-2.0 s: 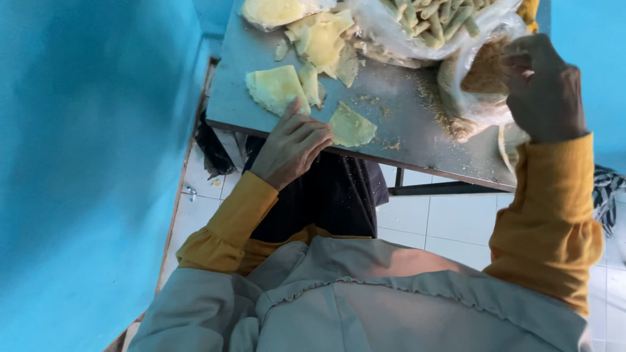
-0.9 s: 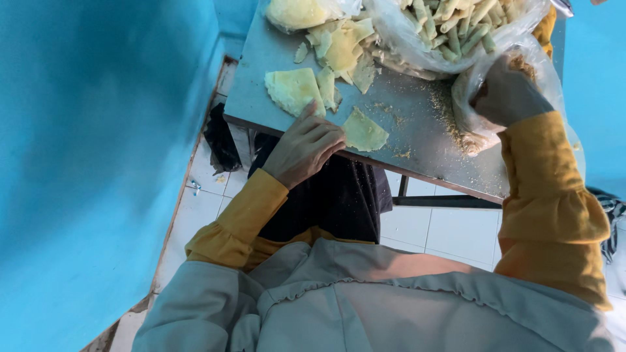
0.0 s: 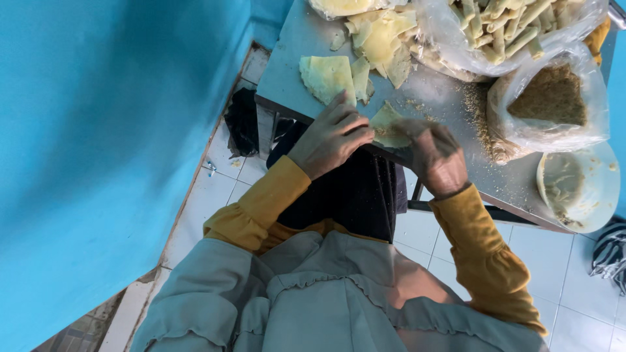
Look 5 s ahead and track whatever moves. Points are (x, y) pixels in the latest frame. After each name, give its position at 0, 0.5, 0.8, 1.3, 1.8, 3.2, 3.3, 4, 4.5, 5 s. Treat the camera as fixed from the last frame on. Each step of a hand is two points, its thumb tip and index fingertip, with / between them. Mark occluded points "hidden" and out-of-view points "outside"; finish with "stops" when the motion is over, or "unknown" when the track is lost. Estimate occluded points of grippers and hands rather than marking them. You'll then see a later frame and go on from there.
thin yellow pastry wrapper: (388, 126) (394, 125) (392, 124) (388, 119) (383, 113) hidden hidden (385, 102) hidden hidden
left hand: (367, 143)/(370, 136) (377, 147)/(382, 128) (378, 146)/(382, 129) (377, 133)/(385, 123) (388, 139)/(378, 128) (369, 122)/(373, 106) (369, 123)/(369, 110) (376, 96)/(367, 55) (309, 76)/(319, 45) (333, 75)/(321, 42)
right hand: (409, 133)/(403, 123) (390, 143)/(427, 98) (415, 128)/(436, 99) (394, 142)/(402, 107) (387, 128)/(395, 93) (389, 119)/(398, 86) (382, 126)/(400, 87) (415, 111)/(404, 65) (489, 31)/outside (351, 74)/(359, 44)

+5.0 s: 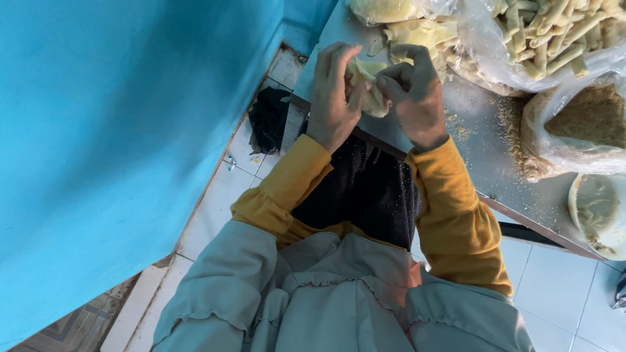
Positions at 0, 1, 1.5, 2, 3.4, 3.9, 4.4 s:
thin yellow pastry wrapper: (368, 76) (418, 105) (423, 116) (428, 131) (415, 139) (415, 136) (417, 130)
left hand: (365, 80)/(358, 47) (415, 122)/(410, 112) (407, 129)/(408, 121) (427, 135)/(428, 135) (393, 152)/(393, 145) (393, 143)/(390, 130) (389, 134)/(386, 124)
right hand: (382, 80)/(394, 51) (424, 124)/(446, 96) (421, 128)/(447, 104) (441, 136)/(462, 108) (416, 150)/(405, 113) (449, 136)/(411, 111) (446, 128)/(421, 109)

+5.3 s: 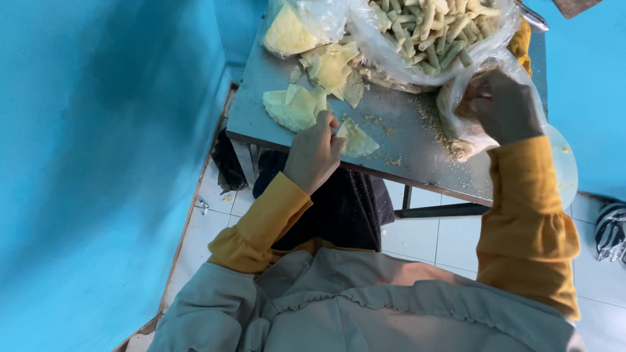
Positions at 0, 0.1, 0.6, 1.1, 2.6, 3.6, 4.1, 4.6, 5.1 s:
thin yellow pastry wrapper: (356, 140) (356, 140) (356, 140) (348, 144) (359, 131) (357, 117) (358, 131) (351, 127) (351, 127)
left hand: (343, 137)/(333, 126) (340, 139)/(330, 128) (343, 146)/(334, 135) (330, 151)/(328, 135) (345, 152)/(352, 135) (348, 136)/(347, 123) (346, 137)/(344, 124) (346, 142)/(346, 125) (331, 125)/(334, 107)
right hand: (469, 103)/(474, 89) (453, 100)/(466, 86) (482, 88)/(509, 72) (346, 140)/(351, 127) (356, 161)/(361, 127) (357, 124)/(362, 107) (364, 121)/(364, 95) (358, 134)/(364, 107) (354, 165)/(353, 106)

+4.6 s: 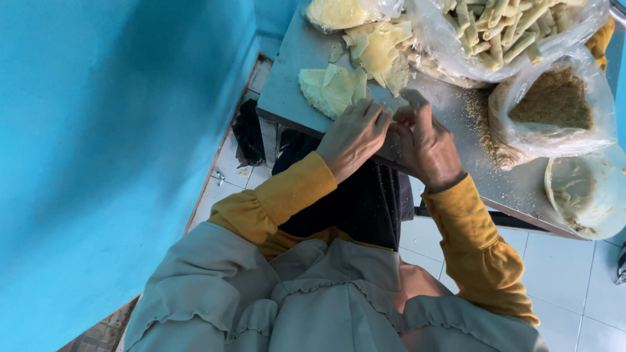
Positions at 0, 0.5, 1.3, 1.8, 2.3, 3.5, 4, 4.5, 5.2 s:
thin yellow pastry wrapper: (338, 85) (341, 88) (346, 93) (374, 97) (392, 136) (392, 136) (388, 141) (383, 140) (384, 137)
left hand: (379, 129)/(381, 111) (364, 109)/(370, 89) (333, 80)/(330, 76) (336, 90)/(340, 75) (377, 151)/(375, 136) (370, 152)/(375, 139) (370, 155)/(374, 144) (369, 156)/(370, 145) (368, 154)/(368, 144)
right hand: (394, 122)/(406, 93) (384, 154)/(393, 90) (367, 95)/(364, 52) (390, 88)/(394, 40) (418, 105)/(393, 90) (436, 119)/(417, 119) (382, 159)/(383, 120) (380, 159)/(380, 113) (390, 164)/(387, 135)

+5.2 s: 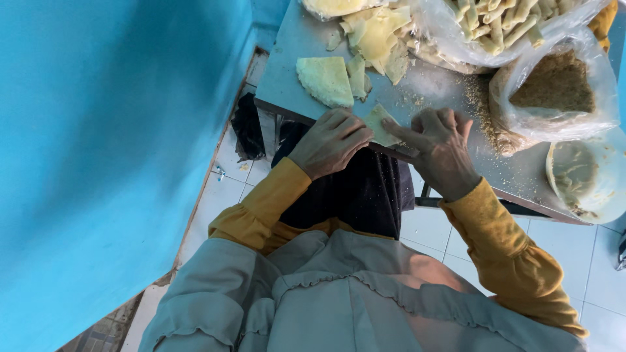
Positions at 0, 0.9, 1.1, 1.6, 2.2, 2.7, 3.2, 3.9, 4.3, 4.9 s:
left hand: (367, 145)/(367, 136) (358, 144)/(359, 137) (357, 145)/(361, 138) (363, 145)/(366, 137) (367, 149)/(369, 141) (364, 149)/(368, 139) (359, 151)/(363, 139) (364, 146)/(362, 138) (357, 147)/(359, 136) (350, 148)/(356, 141)
right hand: (389, 155)/(386, 125) (531, 188)/(547, 168) (534, 193)/(546, 178) (541, 199)/(560, 193) (380, 150)/(377, 107) (462, 128)/(433, 122) (505, 103)/(528, 80) (423, 113)/(432, 90) (370, 139)/(382, 122) (402, 132)/(402, 120)

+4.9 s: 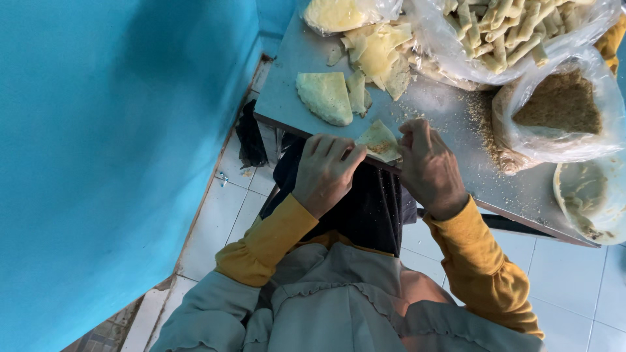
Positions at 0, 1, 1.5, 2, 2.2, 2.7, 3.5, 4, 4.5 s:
thin yellow pastry wrapper: (379, 142) (380, 140) (379, 135) (378, 135) (377, 132) hidden hidden (377, 122) hidden
left hand: (353, 158)/(359, 151) (364, 155)/(374, 135) (367, 162)/(375, 148) (364, 146)/(374, 129) (371, 150)/(373, 144) (369, 138)/(372, 123) (367, 164)/(367, 138) (331, 112)/(333, 77) (308, 105)/(313, 85)
right hand: (406, 143)/(406, 131) (393, 153)/(393, 124) (394, 150)/(396, 122) (383, 141)/(386, 97) (385, 146)/(388, 113) (386, 128)/(390, 95) (391, 147)/(391, 120) (385, 124)/(386, 85) (334, 108)/(337, 70)

